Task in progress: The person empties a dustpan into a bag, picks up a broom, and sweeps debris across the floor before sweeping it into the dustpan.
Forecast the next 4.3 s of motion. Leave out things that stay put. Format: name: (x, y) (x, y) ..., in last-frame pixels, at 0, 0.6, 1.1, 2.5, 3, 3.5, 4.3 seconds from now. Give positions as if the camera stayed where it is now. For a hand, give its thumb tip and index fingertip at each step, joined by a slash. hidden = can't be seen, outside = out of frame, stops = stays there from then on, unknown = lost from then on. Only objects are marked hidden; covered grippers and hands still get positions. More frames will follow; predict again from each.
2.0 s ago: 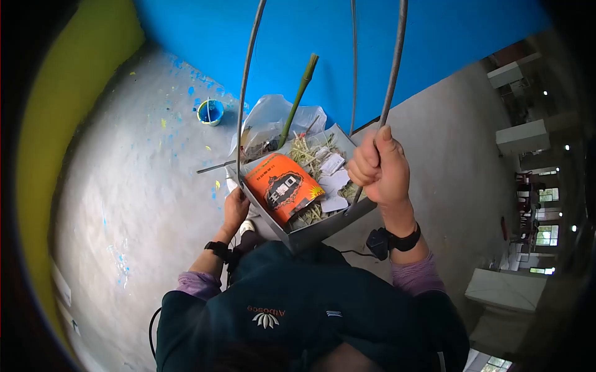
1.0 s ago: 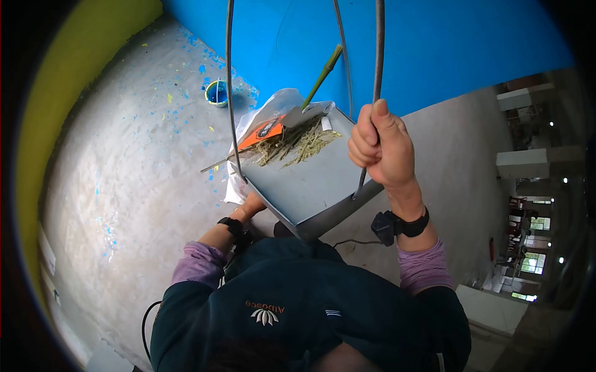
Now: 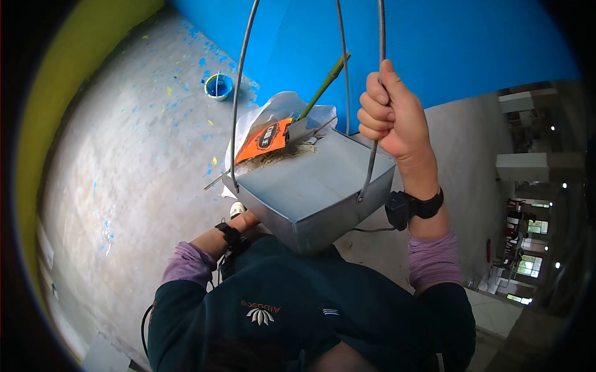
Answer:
gray metal dustpan with wire handle: (312, 181) (337, 178) (355, 200) (353, 269) (346, 272) (336, 276) (345, 272)
white plastic trash bag: (275, 128) (275, 128) (275, 128) (275, 128) (275, 128) (275, 128) (368, 136)
orange snack packet: (264, 139) (264, 138) (264, 138) (305, 140) (303, 148) (328, 141) hidden
left hand: (289, 201)/(291, 193) (280, 198)/(280, 195) (270, 197)/(272, 191) (302, 140)/(298, 140) (312, 146)/(306, 145) (310, 185)/(310, 163) (304, 165)/(296, 163)
right hand: (389, 63)/(389, 100) (430, 99)/(420, 135) (457, 192)/(446, 213) (394, 263)/(389, 269) (384, 275)/(378, 280) (377, 276)/(371, 282) (381, 267)/(374, 274)

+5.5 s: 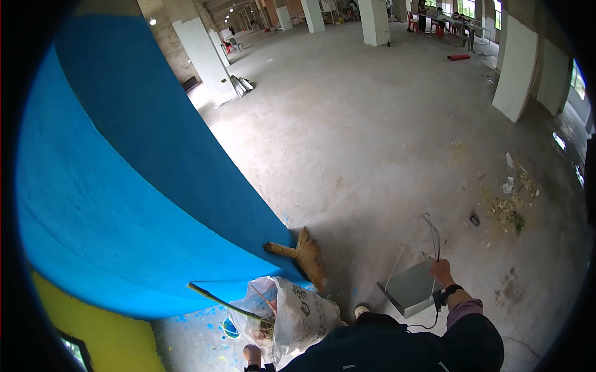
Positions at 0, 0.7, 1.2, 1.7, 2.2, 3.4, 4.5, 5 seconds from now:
white plastic trash bag: (284, 316) (287, 315) (285, 314) (273, 324) (266, 325) stops
left hand: (255, 344)/(255, 347) (257, 346)/(256, 348) (256, 343)/(258, 345) (253, 353)/(256, 356) (229, 349)/(231, 350) (226, 349)/(230, 353) (223, 338)/(228, 340) (230, 344)/(233, 349)
right hand: (433, 260)/(432, 268) (434, 299)/(433, 300) (359, 284)/(362, 284) (268, 307)/(287, 312) (278, 302)/(285, 309) (296, 311)/(304, 317) (297, 308)/(303, 312) (301, 312)/(307, 316)

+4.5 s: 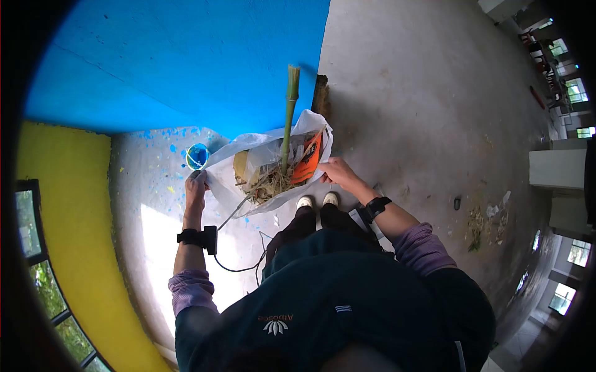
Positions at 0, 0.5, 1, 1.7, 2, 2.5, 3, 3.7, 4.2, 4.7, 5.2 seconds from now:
white plastic trash bag: (270, 169) (267, 174) (272, 174) (266, 182) (264, 180) (255, 163) (240, 163) (232, 163) (239, 160) stops
orange snack packet: (307, 158) (299, 162) (297, 161) (300, 160) (302, 159) (289, 153) (277, 160) (260, 171) hidden hidden hidden
left hand: (204, 171)/(208, 176) (206, 181)/(205, 189) (245, 151)/(239, 145) (225, 143)/(217, 148) (216, 132)/(215, 138) (208, 179)/(197, 178) (176, 177)/(181, 179) (171, 173)/(173, 178) (173, 190)/(173, 187) (263, 210)/(263, 212) (333, 228)/(331, 230)
right hand: (321, 167)/(324, 175) (319, 173)/(322, 182) (322, 179)/(324, 190) (312, 176)/(313, 186) (305, 172)/(308, 185) (308, 168)/(310, 180) (265, 169)/(272, 181) (264, 176)/(268, 188) (321, 177)/(323, 183) (427, 238)/(428, 238) (410, 237)/(413, 237)

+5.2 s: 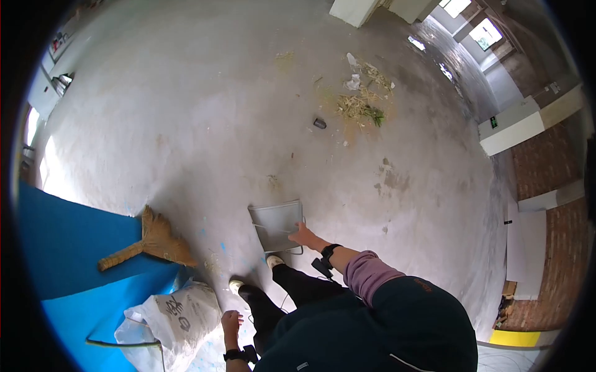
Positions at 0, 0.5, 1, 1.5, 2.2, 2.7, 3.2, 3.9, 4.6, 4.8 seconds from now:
gray metal dustpan with wire handle: (277, 226) (265, 233) (245, 268) (245, 296) (262, 317) (292, 323) (310, 327) (328, 334) (305, 329) (298, 327)
straw hand broom: (154, 242) (154, 242) (154, 242) (154, 242) (149, 244) (181, 236) (241, 266) (277, 329) (278, 246) (286, 221)
left hand: (236, 313)/(238, 313) (259, 300)/(262, 301) (235, 303)/(250, 300) (236, 337)/(248, 341) (274, 359)/(287, 361) (311, 366)/(321, 364) (338, 366)/(347, 364) (351, 367)/(360, 368) unknown
right hand: (289, 237)/(294, 230) (268, 251)/(267, 247) (244, 310)/(240, 308) (156, 289)/(159, 291) (110, 256)/(118, 267) (162, 266)/(169, 274) (278, 318)/(279, 319) (287, 341)/(291, 341) (312, 249)/(312, 259) (325, 230)/(325, 238)

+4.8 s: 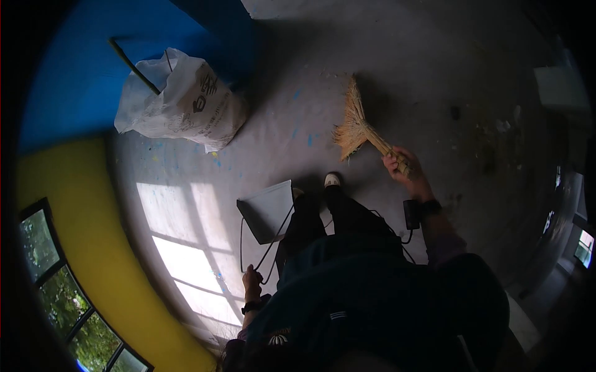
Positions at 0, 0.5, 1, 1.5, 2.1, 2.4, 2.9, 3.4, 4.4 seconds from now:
gray metal dustpan with wire handle: (266, 211) (277, 198) (257, 178) (264, 162) (285, 149) (295, 138) (316, 124) (316, 119) (340, 79)
straw hand broom: (363, 127) (304, 118) (299, 109) (329, 91) (325, 77) (395, 79) (388, 78) (432, 104) (468, 134)
left hand: (250, 265)/(254, 274) (247, 245)/(249, 256) (240, 223)/(242, 234) (240, 207)/(241, 218) (254, 192)/(257, 204) (262, 176)/(264, 190) (260, 156)/(260, 168) (263, 140)/(261, 152) (292, 89)/(290, 97)
right hand: (395, 147)/(386, 154) (334, 130)/(332, 138) (331, 103)/(319, 113) (343, 103)/(338, 110) (365, 65)/(349, 72) (436, 79)/(421, 82) (426, 90)/(418, 93) (469, 111)/(461, 110) (485, 129)/(480, 131)

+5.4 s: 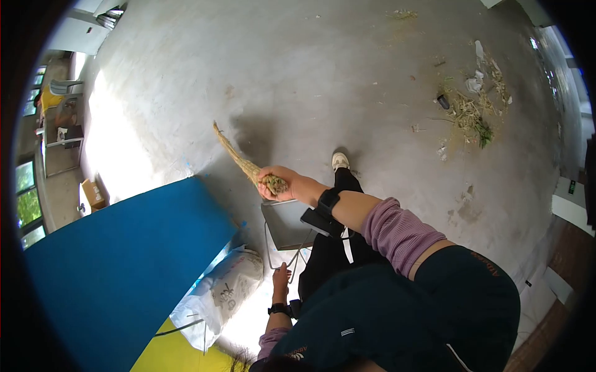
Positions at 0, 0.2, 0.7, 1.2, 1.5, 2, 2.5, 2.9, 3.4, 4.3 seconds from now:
gray metal dustpan with wire handle: (287, 223) (292, 213) (295, 186) (277, 165) (268, 164) (258, 150) (253, 142) (253, 140) (251, 102) (238, 25)
straw hand broom: (246, 166) (269, 139) (416, 92) (419, 72) (297, 52) (224, 59) (326, 16) outside (216, 1) outside
left hand: (283, 263)/(288, 269) (282, 258)/(287, 265) (261, 245)/(266, 253) (251, 222)/(258, 230) (253, 204)/(258, 212) (248, 192)/(254, 199) (244, 184)/(248, 192) (241, 179)/(246, 185) (240, 143)/(243, 153) (196, 51)/(198, 57)
right hand: (262, 173)/(265, 177) (303, 132)/(302, 139) (462, 115)/(443, 121) (439, 105)/(432, 108) (354, 79)/(345, 91) (255, 46)/(250, 64) (372, 16)/(358, 26) (296, 10)/(297, 16) outside/(232, 2) outside

